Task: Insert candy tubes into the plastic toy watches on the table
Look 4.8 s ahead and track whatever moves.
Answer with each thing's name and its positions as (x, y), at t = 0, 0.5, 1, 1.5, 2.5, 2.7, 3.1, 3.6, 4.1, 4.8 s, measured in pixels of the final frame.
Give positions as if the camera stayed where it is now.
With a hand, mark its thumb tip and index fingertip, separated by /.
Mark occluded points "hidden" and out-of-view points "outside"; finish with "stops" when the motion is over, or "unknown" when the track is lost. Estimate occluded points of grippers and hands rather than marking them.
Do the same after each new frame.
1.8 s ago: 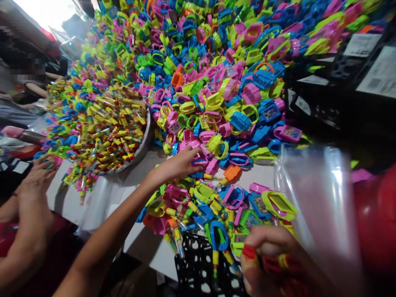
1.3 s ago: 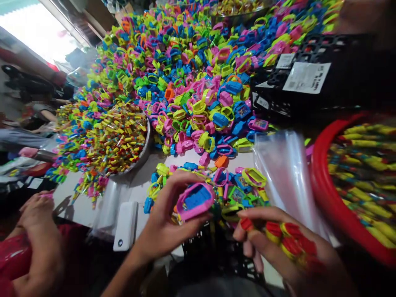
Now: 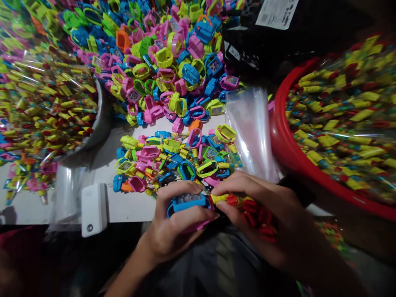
bunch of yellow candy tubes with red caps: (252, 214) (243, 207) (229, 185) (222, 171) (233, 174) (231, 174) (226, 182) (253, 172) (242, 172) (224, 172)
pink toy watch: (197, 225) (199, 210) (178, 187) hidden hidden hidden hidden hidden hidden hidden
blue toy watch: (188, 203) (191, 193) (173, 171) (146, 157) (183, 171) (186, 171) (187, 177) hidden hidden hidden
pink toy watch: hidden hidden hidden hidden hidden hidden hidden hidden (177, 127) (186, 155)
left hand: (208, 219)/(209, 214) (201, 211)/(206, 202) (192, 200)/(186, 174) (138, 164)/(146, 164) (178, 183)/(185, 175) (179, 182)/(186, 174) (175, 190)/(185, 182) (152, 146)/(158, 144) (181, 122)/(176, 129) (180, 163)/(182, 164)
right hand: (222, 204)/(212, 197) (223, 206)/(211, 194) (201, 184)/(194, 186) (199, 163)/(194, 153) (194, 171)/(190, 166) (194, 174)/(192, 169) (196, 179)/(197, 174) (216, 164)/(221, 173) unknown

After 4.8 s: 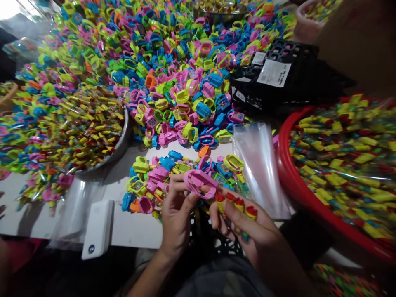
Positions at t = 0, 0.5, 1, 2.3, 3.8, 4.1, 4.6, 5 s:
bunch of yellow candy tubes with red caps: (237, 206) (241, 211) (239, 210) hidden (293, 218) (292, 214) (268, 226) (265, 225)
pink toy watch: hidden hidden hidden hidden hidden (228, 142) (218, 191) (220, 201)
left hand: (194, 191)/(196, 191) (199, 195)/(200, 194) (200, 196)/(201, 197) (208, 150)/(201, 155) (212, 140)/(212, 141) (223, 159)/(231, 152) (210, 210)/(221, 207) (213, 229)/(226, 219)
right hand: (217, 194)/(203, 195) (221, 202)/(205, 194) (220, 198)/(208, 202) unknown

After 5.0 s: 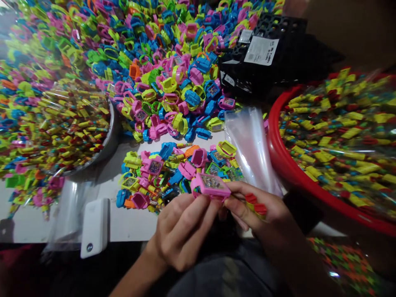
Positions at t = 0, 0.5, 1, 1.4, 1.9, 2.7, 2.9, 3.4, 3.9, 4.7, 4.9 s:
bunch of yellow candy tubes with red caps: (256, 205) (260, 196) (245, 198) (243, 193) (252, 180) (253, 201) (249, 201) (233, 196) (211, 188) stops
yellow-green toy watch: hidden hidden (180, 120) (181, 118) (216, 166) (206, 176) (205, 174) (193, 174) hidden hidden hidden
yellow-green toy watch: hidden hidden hidden hidden (194, 156) (187, 178) (190, 183) (183, 188) (178, 170) (194, 176) (195, 177)
left hand: (204, 215)/(217, 203) (175, 169)/(180, 165) (187, 123)/(177, 123) (184, 125)/(183, 120) (209, 171)/(200, 158) (191, 190)/(196, 186) (191, 191)/(199, 190) (178, 190)/(185, 192) (176, 183)/(184, 176) (188, 191)/(198, 182) (188, 196)/(201, 184)
right hand: (218, 196)/(209, 191) (228, 182)/(222, 186) (225, 185)/(214, 192) (227, 185)/(212, 187) (231, 168)/(219, 178) (220, 182)/(208, 178) (217, 186)/(209, 178) (208, 182)/(199, 181) (211, 182)/(197, 177) (211, 184)/(203, 176) (213, 184)/(206, 177)

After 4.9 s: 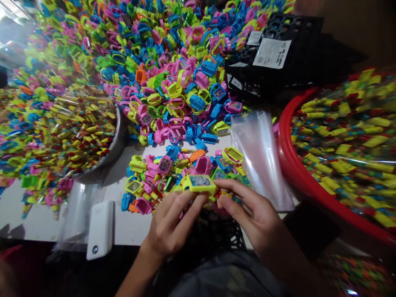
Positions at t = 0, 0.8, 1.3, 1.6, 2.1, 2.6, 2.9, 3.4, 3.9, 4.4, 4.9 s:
yellow-green toy watch: (200, 184) (176, 194) stops
blue toy watch: hidden hidden (174, 95) (156, 87) (233, 192) (225, 211) (226, 212) (224, 211) (227, 219) (227, 210) (226, 195)
left hand: (193, 205)/(206, 193) (189, 138)/(187, 137) (175, 100)/(170, 104) (162, 96)/(158, 88) (210, 187)/(219, 175) (213, 214)/(214, 202) (223, 219)/(223, 206) (222, 216)/(221, 204) (227, 225)/(229, 212) (227, 221)/(230, 211) (228, 203)/(223, 209)
right hand: (218, 194)/(211, 185) (256, 183)/(243, 170) (262, 184)/(249, 176) (267, 181)/(252, 176) (272, 182)/(251, 170) (244, 201)/(252, 223) (233, 203)/(248, 228) (237, 199)/(233, 202) (234, 207)/(235, 209) (238, 204)/(239, 203) (248, 196)/(247, 190)

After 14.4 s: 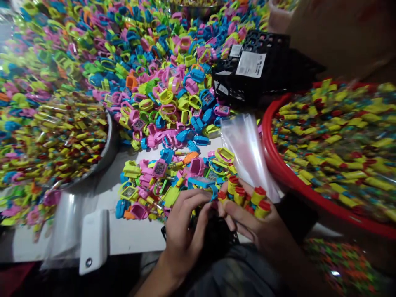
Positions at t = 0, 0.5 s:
blue toy watch: (202, 186) (198, 193)
bunch of yellow candy tubes with red caps: (246, 198) (249, 207)
left hand: (204, 205)/(212, 202) (195, 211)/(210, 208)
right hand: (217, 202)/(217, 194) (214, 211)/(224, 207)

